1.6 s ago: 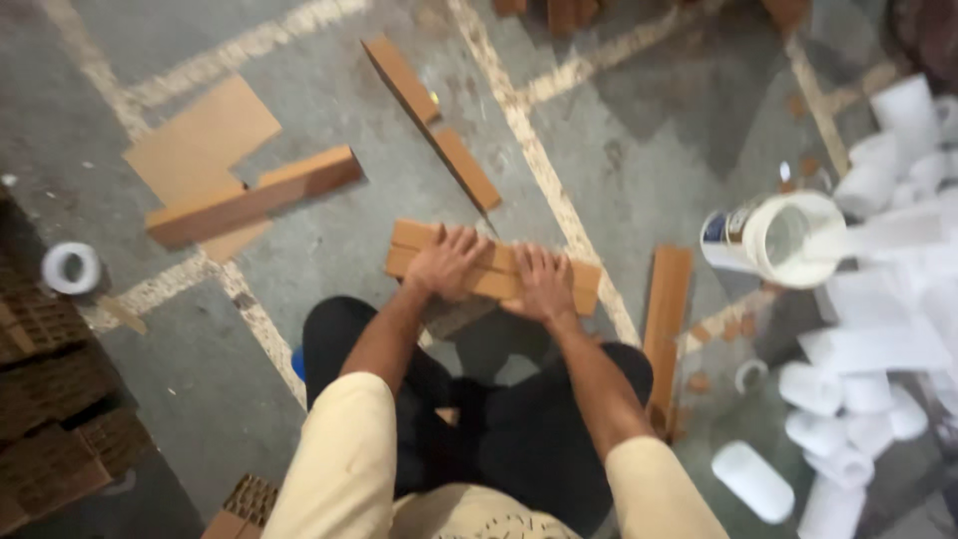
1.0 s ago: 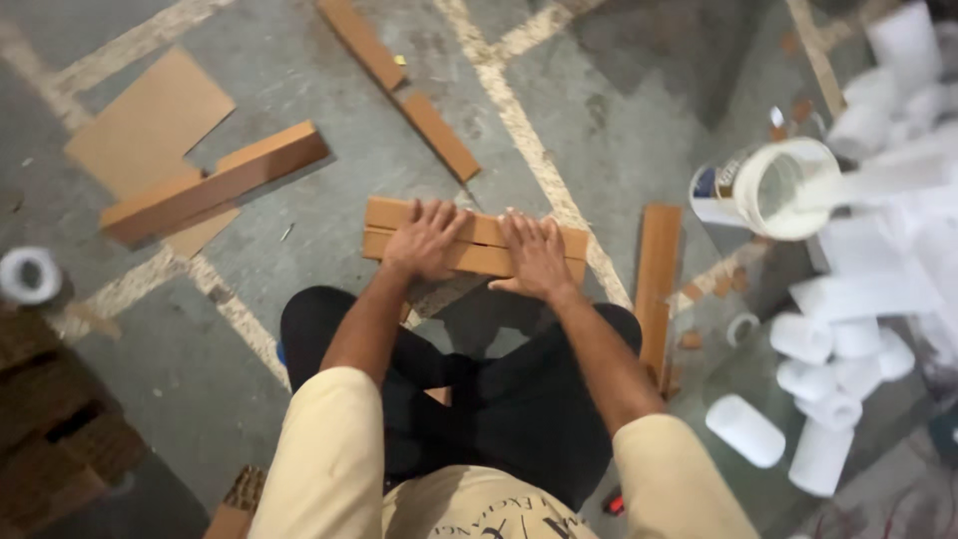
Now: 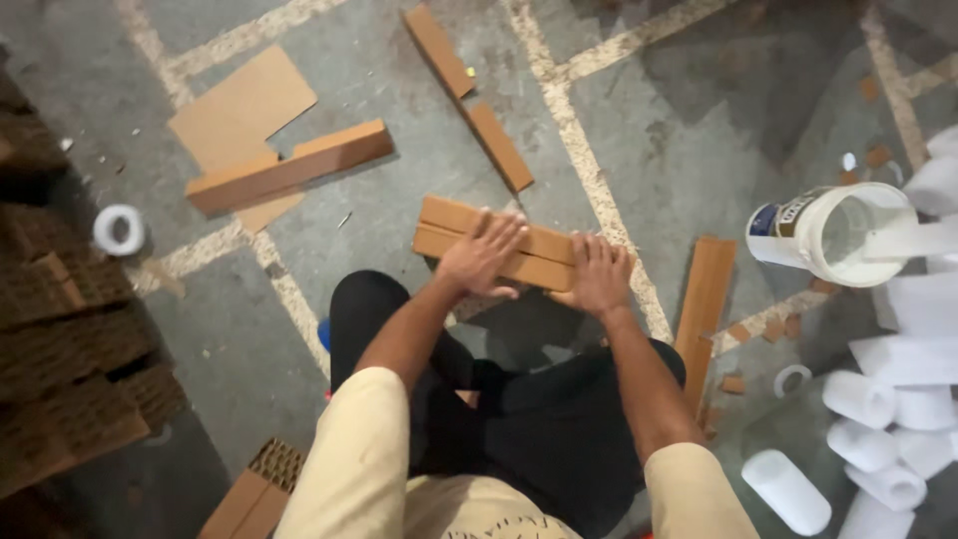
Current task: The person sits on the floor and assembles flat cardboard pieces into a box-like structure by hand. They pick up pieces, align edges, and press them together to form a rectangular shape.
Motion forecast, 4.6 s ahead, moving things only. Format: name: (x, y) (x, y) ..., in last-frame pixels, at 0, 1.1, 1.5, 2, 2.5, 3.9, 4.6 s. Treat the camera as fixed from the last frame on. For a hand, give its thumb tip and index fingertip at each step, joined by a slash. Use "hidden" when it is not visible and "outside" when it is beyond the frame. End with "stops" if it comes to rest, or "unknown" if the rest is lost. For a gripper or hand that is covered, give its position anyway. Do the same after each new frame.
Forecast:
left hand: (509, 288)/(516, 218) (483, 267)/(490, 201) (483, 266)/(491, 202) (490, 270)/(491, 207) (487, 267)/(495, 208) (489, 271)/(499, 205) (507, 226)/(492, 206)
right hand: (544, 288)/(573, 227) (541, 286)/(573, 222) (532, 233)/(568, 203) (561, 231)/(574, 210) (482, 219)/(509, 180) (499, 271)/(514, 203) (499, 275)/(512, 215)

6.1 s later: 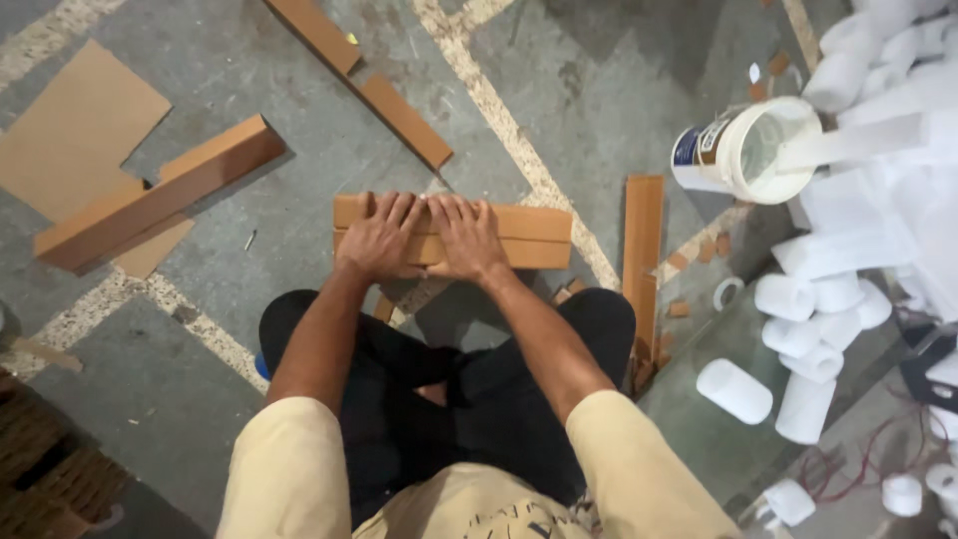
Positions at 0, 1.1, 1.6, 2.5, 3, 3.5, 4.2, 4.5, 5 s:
left hand: (420, 273)/(416, 196) (414, 263)/(418, 193) (415, 269)/(419, 198) (409, 268)/(416, 196) (411, 267)/(414, 196) (439, 254)/(419, 195) (394, 183)/(385, 185) (359, 209)/(341, 190) (313, 219)/(322, 224)
right hand: (429, 265)/(435, 192) (515, 274)/(518, 207) (430, 271)/(434, 196) (510, 277)/(527, 211) (433, 226)/(444, 185) (558, 214)/(561, 196) (583, 210)/(572, 220) (578, 212)/(572, 214) (567, 215)/(565, 225)

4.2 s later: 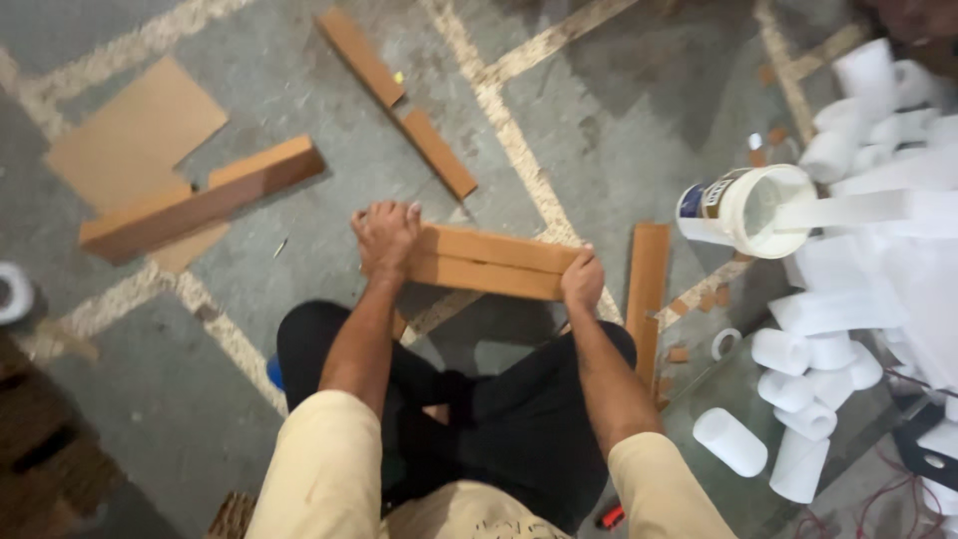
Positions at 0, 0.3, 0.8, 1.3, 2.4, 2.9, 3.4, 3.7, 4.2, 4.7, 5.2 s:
rectangular bundle of brown cardboard pieces: (476, 260) (479, 272) (463, 266) (465, 258) (462, 241) (452, 241) (448, 248) (448, 240) stops
left hand: (417, 210)/(408, 212) (384, 231)/(369, 213) (340, 239)/(346, 246) (449, 224)/(437, 203) (409, 200)/(393, 196) (453, 205)/(432, 203) (446, 234)/(424, 202) (436, 214)/(418, 196) stops
right hand: (589, 246)/(579, 256) (585, 247)/(579, 251) (574, 250)/(572, 261) (502, 214)/(524, 194) (478, 200)/(490, 185) (467, 208)/(480, 191) (460, 204)/(474, 186) (457, 197)/(471, 179) (516, 210)/(526, 197) (458, 201)/(469, 192) (463, 227)/(480, 205)

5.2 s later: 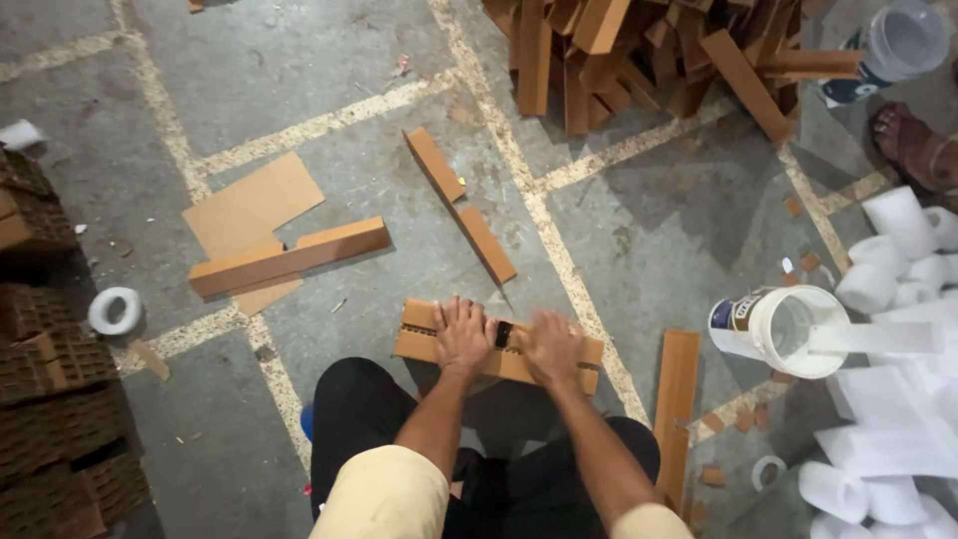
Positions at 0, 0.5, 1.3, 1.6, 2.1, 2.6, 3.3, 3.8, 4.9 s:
right hand: (518, 336)/(537, 317) (533, 339)/(553, 317) (566, 323)/(577, 307) (562, 323)/(576, 306) (499, 309)/(519, 290) (514, 334)/(534, 308) (532, 338)/(553, 312) (496, 317)/(514, 295) (496, 379)/(507, 316)

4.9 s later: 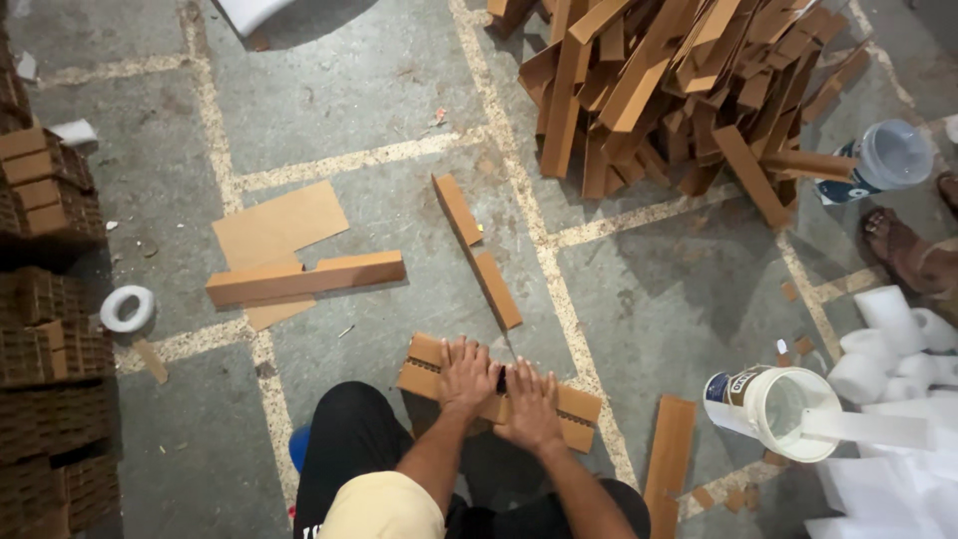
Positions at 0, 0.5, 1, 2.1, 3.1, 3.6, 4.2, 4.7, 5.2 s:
rectangular bundle of brown cardboard pieces: (500, 392) (502, 389) (504, 389) (507, 399) (514, 378) (517, 380) (506, 384) stops
left hand: (497, 362)/(483, 347) (445, 336)/(430, 315) (445, 334)/(431, 321) (449, 342)/(439, 323) (421, 343)/(420, 341) (505, 415)/(511, 349) (504, 390)/(491, 346) (505, 354)/(487, 343) (507, 353)/(486, 343)
right hand: (494, 425)/(512, 362) (494, 421)/(510, 360) (497, 420)/(511, 358) (499, 437)/(516, 371) (603, 395)/(621, 391) (524, 421)/(542, 353) (513, 421)/(528, 357) stops

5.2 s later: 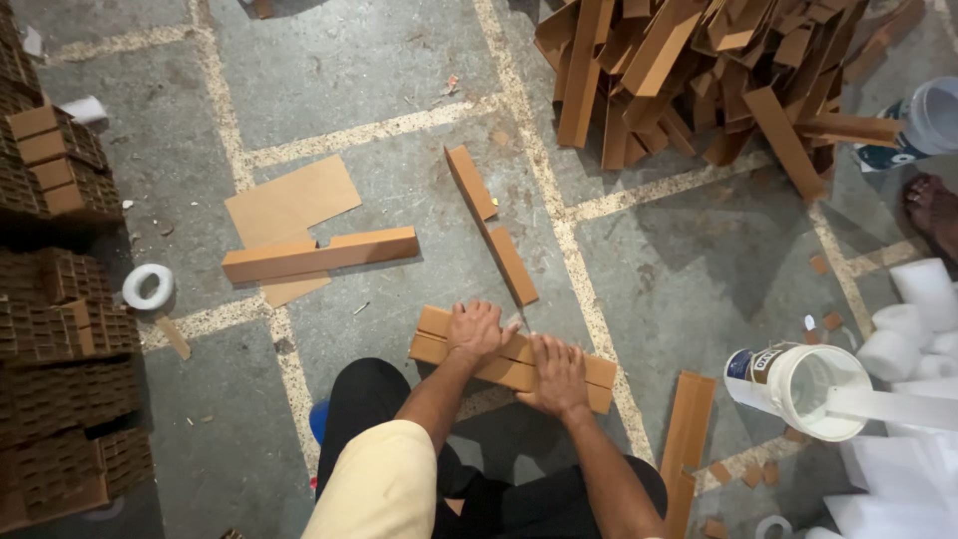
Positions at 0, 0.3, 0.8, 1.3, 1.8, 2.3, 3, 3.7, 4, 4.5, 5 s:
left hand: (517, 325)/(496, 315) (517, 323)/(496, 315) (462, 143)/(439, 124) (456, 126)/(432, 89) (500, 320)/(483, 312) (501, 326)/(486, 321) (504, 323)/(493, 320) (472, 307)/(461, 304) (483, 322)/(473, 295) (505, 347)/(501, 326) (508, 347)/(500, 326)
right hand: (518, 394)/(535, 332) (517, 394)/(534, 332) (518, 386)/(535, 327) (522, 385)/(538, 324) (518, 383)/(535, 322) (584, 349)/(597, 341) (525, 331)/(544, 315) (526, 323)/(547, 309) (518, 326)/(538, 315) (521, 333)/(535, 317) (589, 353)/(606, 342)

